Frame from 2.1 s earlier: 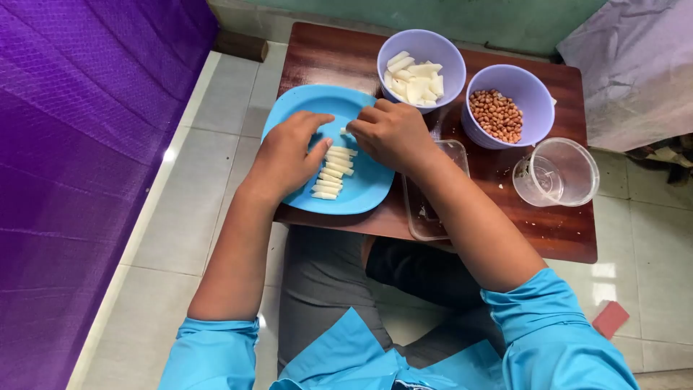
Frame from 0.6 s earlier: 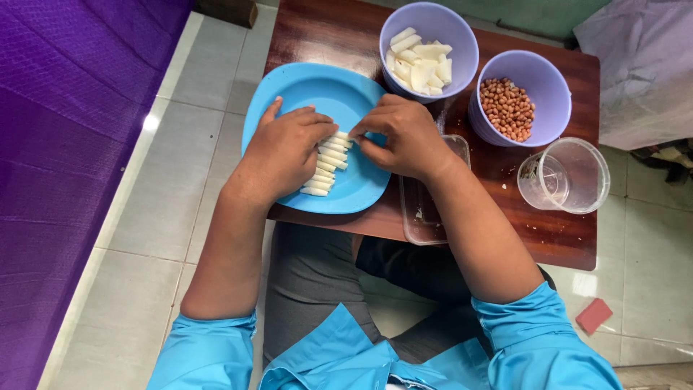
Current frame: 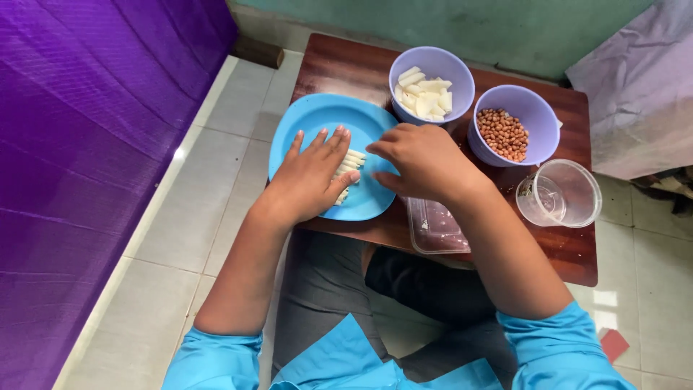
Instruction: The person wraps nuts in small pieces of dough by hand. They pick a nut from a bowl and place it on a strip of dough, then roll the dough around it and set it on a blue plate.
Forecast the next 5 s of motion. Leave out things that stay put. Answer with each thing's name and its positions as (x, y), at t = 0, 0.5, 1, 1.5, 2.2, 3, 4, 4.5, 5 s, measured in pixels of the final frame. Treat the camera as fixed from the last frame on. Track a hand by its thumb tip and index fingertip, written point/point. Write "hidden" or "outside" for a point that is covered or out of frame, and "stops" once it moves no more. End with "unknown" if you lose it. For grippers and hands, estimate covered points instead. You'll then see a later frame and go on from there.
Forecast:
left hand: (356, 176)/(348, 137) (449, 242)/(453, 177) (451, 255)/(467, 202) (457, 256)/(465, 195) (459, 259)/(458, 189) (461, 255)/(468, 183) (462, 257)/(463, 190) stops
right hand: (379, 176)/(380, 157) (453, 242)/(463, 190) (452, 247)/(463, 206) (457, 244)/(474, 192) (453, 246)/(470, 191) (454, 244)/(468, 193) (453, 242)/(469, 192) (454, 243)/(474, 189) (453, 242)/(476, 186)

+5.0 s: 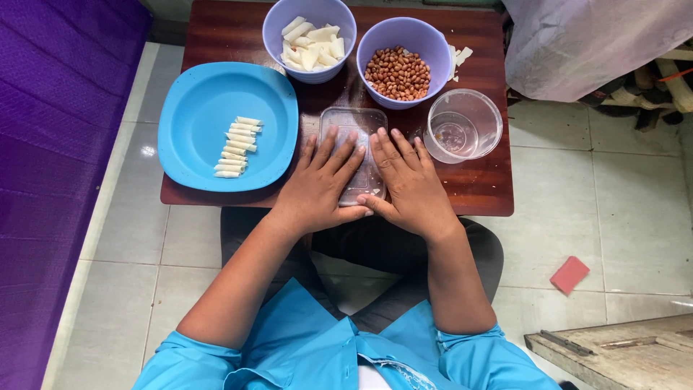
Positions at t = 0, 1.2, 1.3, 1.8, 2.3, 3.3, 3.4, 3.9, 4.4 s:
thin white dough scrap: hidden hidden hidden hidden hidden hidden hidden (314, 48) (352, 152)
left hand: (370, 215)/(363, 150) (377, 214)/(359, 149) (377, 207)/(358, 149) (354, 173)/(351, 174) (334, 195)/(330, 185) (301, 94)/(308, 66) (305, 77)/(311, 54) (308, 60)/(315, 51) (355, 161)/(352, 130)
right hand: (357, 200)/(370, 140) (361, 196)/(370, 146) (363, 191)/(370, 145) (379, 186)/(393, 181) (375, 210)/(382, 191) (344, 101)/(328, 46) (342, 92)/(330, 34) (331, 88)/(323, 28) (372, 165)/(384, 131)

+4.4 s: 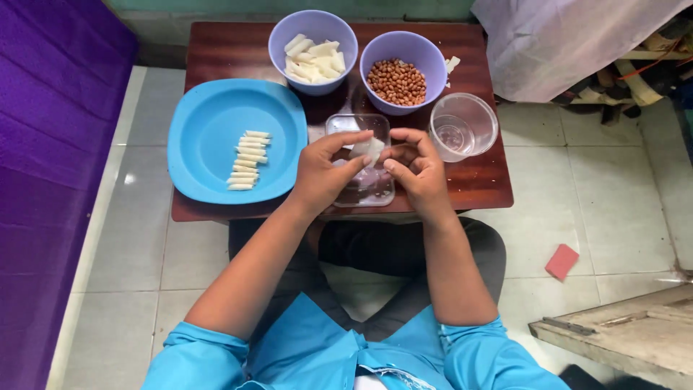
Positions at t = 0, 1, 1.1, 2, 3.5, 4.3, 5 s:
thin white dough scrap: (367, 151) (377, 165) (376, 165) hidden hidden hidden hidden
flat white dough strip: hidden hidden hidden (321, 56) (377, 161) (372, 159) (374, 154)
left hand: (371, 159)/(367, 130) (377, 170)/(379, 144) (376, 169)/(379, 146) (307, 72)/(313, 65) (377, 165)/(381, 141) (351, 149)/(357, 126) (358, 149)/(357, 147)
right hand: (386, 162)/(394, 130) (384, 168)/(385, 160) (383, 170)/(384, 162) (338, 58)/(335, 55) (391, 164)/(385, 158) (388, 168)/(376, 155) (386, 166)/(379, 150)

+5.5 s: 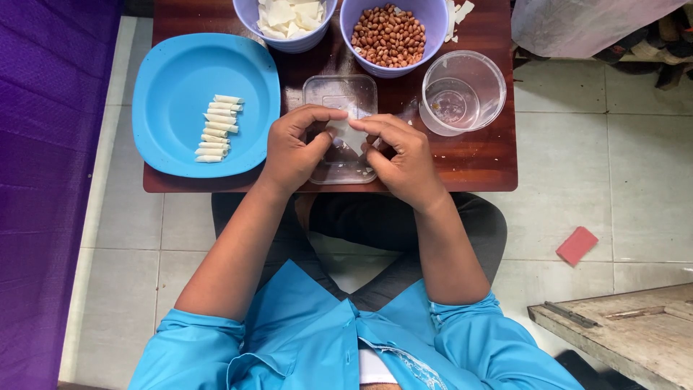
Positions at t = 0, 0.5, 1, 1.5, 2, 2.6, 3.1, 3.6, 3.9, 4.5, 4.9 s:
left hand: (332, 129)/(344, 114) (336, 132)/(344, 114) (332, 120)/(339, 98) (341, 128)/(341, 111) (344, 138)/(357, 118) (349, 156)/(360, 122) (346, 150)/(348, 116) (347, 147)/(347, 105) (348, 146)/(346, 108) (347, 148)/(340, 108) (341, 148)/(345, 132)
right hand: (363, 143)/(349, 123) (362, 147)/(350, 144) (352, 145)/(345, 134) (346, 152)/(348, 142) (351, 161)/(351, 141) (350, 168)/(354, 129) (346, 167)/(350, 128) (345, 165)/(356, 114) (348, 164)/(356, 111) (346, 165)/(358, 110) (346, 166)/(353, 120)

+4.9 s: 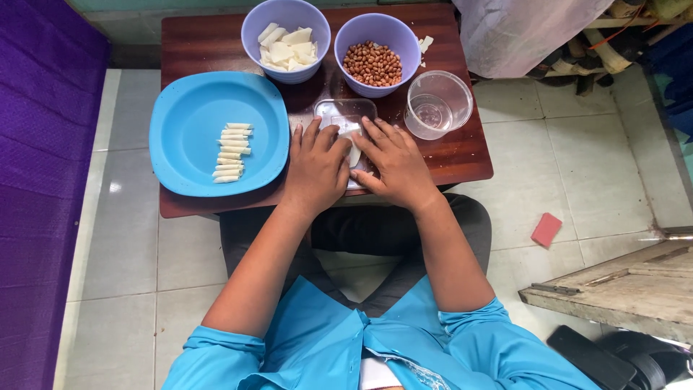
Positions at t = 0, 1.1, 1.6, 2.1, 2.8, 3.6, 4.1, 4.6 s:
left hand: (346, 161)/(348, 147) (341, 168)/(349, 137) (340, 169)/(350, 135) (345, 165)/(361, 144) (389, 63)/(390, 38) (382, 70)/(381, 59) (382, 68)/(379, 62) (381, 64)/(380, 61)
right hand: (352, 177)/(353, 136) (350, 176)/(357, 131) (350, 175)/(356, 130) (376, 153)/(376, 144) (391, 72)/(382, 44) (390, 75)/(387, 59) (396, 70)/(395, 68) (397, 59)/(394, 63)

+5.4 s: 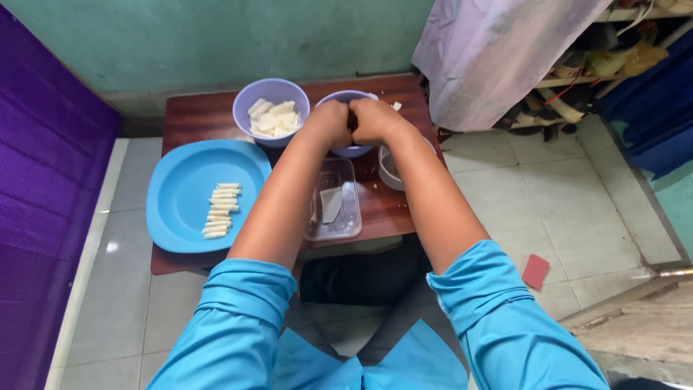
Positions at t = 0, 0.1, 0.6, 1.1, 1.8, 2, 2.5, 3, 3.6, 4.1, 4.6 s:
left hand: (351, 132)/(347, 125) (349, 135)/(346, 129) (342, 149)/(342, 132) (344, 141)/(344, 130) (338, 137)/(342, 132) (338, 136)/(342, 131) (337, 137)/(341, 133) (336, 137)/(340, 135) (338, 137)/(341, 134) (340, 134)/(342, 132) (348, 136)/(345, 126)
right hand: (359, 132)/(349, 120) (356, 137)/(352, 126) (362, 148)/(359, 130) (354, 149)/(354, 134) (356, 145)/(355, 135) (355, 142)/(354, 133) (356, 139)/(354, 133) (356, 136)/(359, 134) (354, 133)/(358, 134) (353, 129)/(356, 130) (349, 131)/(350, 121)

